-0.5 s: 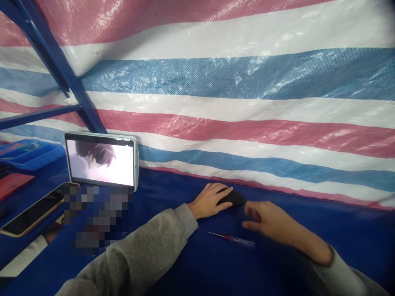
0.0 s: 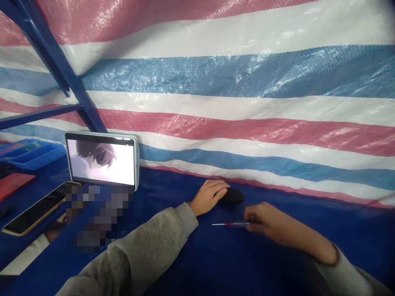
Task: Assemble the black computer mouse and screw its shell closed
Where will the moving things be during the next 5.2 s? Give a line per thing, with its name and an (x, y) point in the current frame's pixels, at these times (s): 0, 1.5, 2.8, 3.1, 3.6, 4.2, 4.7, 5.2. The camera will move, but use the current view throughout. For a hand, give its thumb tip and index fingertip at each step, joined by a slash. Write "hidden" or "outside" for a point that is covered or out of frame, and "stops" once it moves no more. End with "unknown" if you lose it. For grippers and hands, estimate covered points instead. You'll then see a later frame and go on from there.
small screwdriver with clear and red handle: (238, 224) (243, 187) (233, 200) (239, 186) (241, 182) (241, 182) (239, 184) (258, 176)
left hand: (226, 190)/(231, 188) (222, 189)/(225, 190) (216, 185)/(223, 187) (214, 181)/(220, 181) (224, 189)/(225, 185) (223, 188)/(223, 188) (224, 189)/(224, 190) (232, 207)/(235, 193)
right hand: (248, 225)/(249, 228) (253, 181)/(254, 186) (243, 197)/(238, 198) (250, 184)/(248, 184) (252, 180)/(251, 181) (251, 180)/(251, 181) (246, 180)/(244, 180) (259, 170)/(261, 172)

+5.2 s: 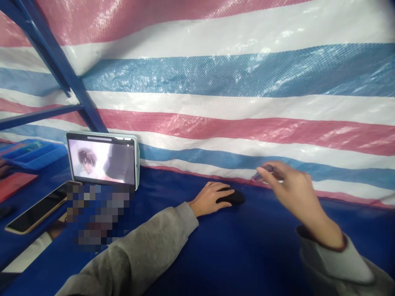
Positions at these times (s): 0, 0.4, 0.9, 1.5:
small screwdriver with clear and red handle: (259, 175) (254, 181) (252, 184) (255, 186)
right hand: (259, 169)/(262, 171) (252, 174)/(256, 178) (248, 177)/(253, 184) (260, 178)/(252, 174)

